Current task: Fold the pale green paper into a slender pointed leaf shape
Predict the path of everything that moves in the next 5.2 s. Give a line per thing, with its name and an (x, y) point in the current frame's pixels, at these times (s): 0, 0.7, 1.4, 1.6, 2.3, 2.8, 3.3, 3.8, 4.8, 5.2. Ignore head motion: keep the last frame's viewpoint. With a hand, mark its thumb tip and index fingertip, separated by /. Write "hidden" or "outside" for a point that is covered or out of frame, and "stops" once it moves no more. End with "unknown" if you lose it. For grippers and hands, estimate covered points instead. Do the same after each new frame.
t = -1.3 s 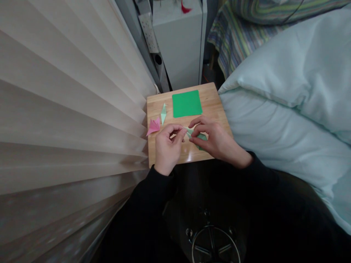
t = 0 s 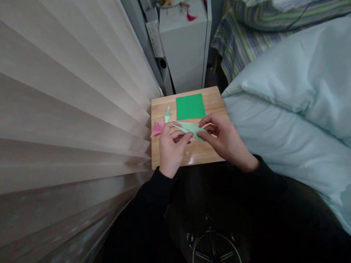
pale green folded paper: (193, 130) (197, 135) (201, 123) (202, 121) (200, 125) (193, 134) (191, 135) (193, 141) (191, 140) (192, 137)
left hand: (194, 133)/(181, 128) (196, 139)/(190, 138) (195, 132)/(192, 130) (190, 130)/(188, 129) (189, 131)/(181, 119) (199, 137)/(194, 132) (198, 139)/(193, 135) (199, 143)/(195, 145) (195, 143)/(194, 143) (192, 137)/(184, 127)
right hand: (198, 134)/(201, 129) (201, 132)/(197, 134) (197, 127)/(200, 130) (199, 124)/(202, 129) (192, 133)/(195, 134) (195, 135)/(198, 133) (197, 137)/(197, 132) (197, 140)/(198, 143) (209, 122)/(207, 120) (197, 134)/(199, 135)

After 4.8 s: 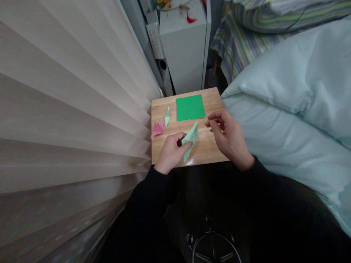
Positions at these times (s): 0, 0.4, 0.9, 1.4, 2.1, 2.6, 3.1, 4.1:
pale green folded paper: (191, 140) (192, 138) (189, 133) (189, 138) (191, 128) (187, 128) (188, 128) (194, 129)
left hand: (195, 144)/(194, 144) (192, 138)/(184, 128) (190, 131)/(189, 132) (186, 133)/(187, 129) (191, 134)/(189, 129) (191, 129)/(186, 131) (191, 129)/(185, 133) (194, 133)/(190, 131)
right hand: (208, 123)/(207, 121) (197, 135)/(199, 136) (193, 137)/(195, 127) (193, 145)/(197, 137) (192, 138)/(196, 120) (196, 135)/(198, 136) (196, 133)/(201, 137) (194, 134)/(203, 133)

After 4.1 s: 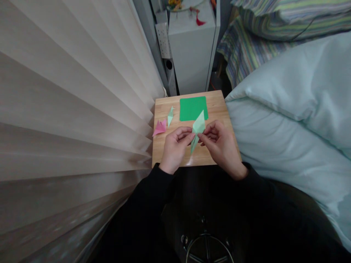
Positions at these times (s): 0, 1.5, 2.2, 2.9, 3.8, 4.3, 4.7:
pale green folded paper: (197, 130) (196, 131) (193, 138) (195, 137) (197, 137) (195, 142) (195, 143)
left hand: (197, 134)/(193, 132) (198, 134)/(194, 133) (192, 135)/(186, 130) (199, 137)/(198, 139) (199, 142)/(200, 136) (198, 148)/(197, 146) (199, 148)/(194, 150)
right hand: (197, 135)/(206, 134) (195, 135)/(201, 137) (199, 137)/(200, 140) (194, 142)/(196, 147) (197, 137)/(203, 130) (199, 141)/(204, 143) (197, 145)/(205, 146)

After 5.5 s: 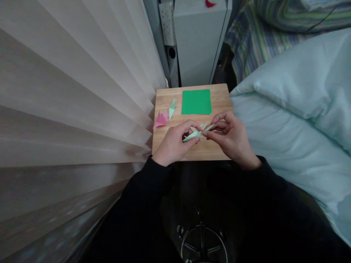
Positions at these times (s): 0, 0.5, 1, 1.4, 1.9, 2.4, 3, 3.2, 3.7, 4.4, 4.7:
pale green folded paper: (199, 133) (199, 133) (200, 130) (200, 130) (200, 131) (197, 134) (198, 137) (199, 138) (199, 139) (200, 140) (201, 144)
left hand: (200, 139)/(201, 132) (200, 138)/(201, 132) (201, 132)/(203, 129) (201, 133)/(202, 129) (203, 136)/(201, 132) (201, 127)/(194, 130) (200, 125)/(190, 130) (201, 125)/(193, 131) (191, 120)/(189, 122) (204, 130)/(197, 131) (201, 130)/(198, 134)
right hand: (201, 134)/(213, 124) (202, 129)/(208, 128) (198, 131)/(204, 131) (200, 129)/(204, 133) (207, 123)/(207, 129) (196, 133)/(197, 138) (196, 134)/(195, 138) (196, 133)/(197, 139) (196, 135)/(198, 141) (199, 132)/(199, 137) (194, 134)/(194, 139)

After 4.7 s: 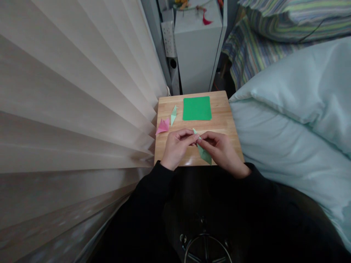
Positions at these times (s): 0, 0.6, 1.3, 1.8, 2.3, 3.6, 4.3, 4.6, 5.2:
pale green folded paper: (202, 149) (204, 153) (201, 117) (210, 122) (215, 123) (203, 149) (202, 150) (200, 149) (204, 154)
left hand: (202, 136)/(199, 139) (187, 126)/(185, 130) (200, 134)/(194, 133) (209, 141)/(204, 140) (200, 134)/(197, 135) (202, 135)/(198, 134) (202, 134)/(198, 135) (202, 135)/(198, 136) (200, 134)/(199, 138)
right hand: (195, 140)/(196, 145) (194, 144)/(198, 150) (204, 130)/(206, 132) (204, 130)/(208, 136) (212, 127)/(217, 132) (200, 138)/(201, 142) (200, 137)/(201, 141) (197, 139)/(197, 140) (197, 141)/(200, 147)

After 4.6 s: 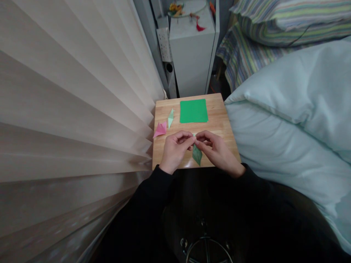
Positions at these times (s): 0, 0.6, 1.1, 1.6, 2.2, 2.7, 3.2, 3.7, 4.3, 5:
pale green folded paper: (197, 151) (201, 157) (199, 144) (198, 125) (207, 128) (207, 135) (207, 139) (205, 140) (199, 137) (198, 132)
left hand: (198, 137)/(195, 139) (197, 137)/(195, 141) (182, 128)/(181, 133) (196, 140)/(194, 135) (202, 142)/(201, 146) (205, 141)/(203, 145) (206, 145)/(204, 149) (204, 143)/(203, 147) (203, 143)/(200, 143) (196, 134)/(197, 134)
right hand: (194, 142)/(194, 143) (193, 144)/(196, 150) (194, 142)/(196, 146) (206, 133)/(203, 125) (201, 136)/(204, 141) (198, 139)/(201, 139) (202, 135)/(204, 136) (207, 126)/(202, 136) (205, 130)/(204, 143) (204, 131)/(208, 133)

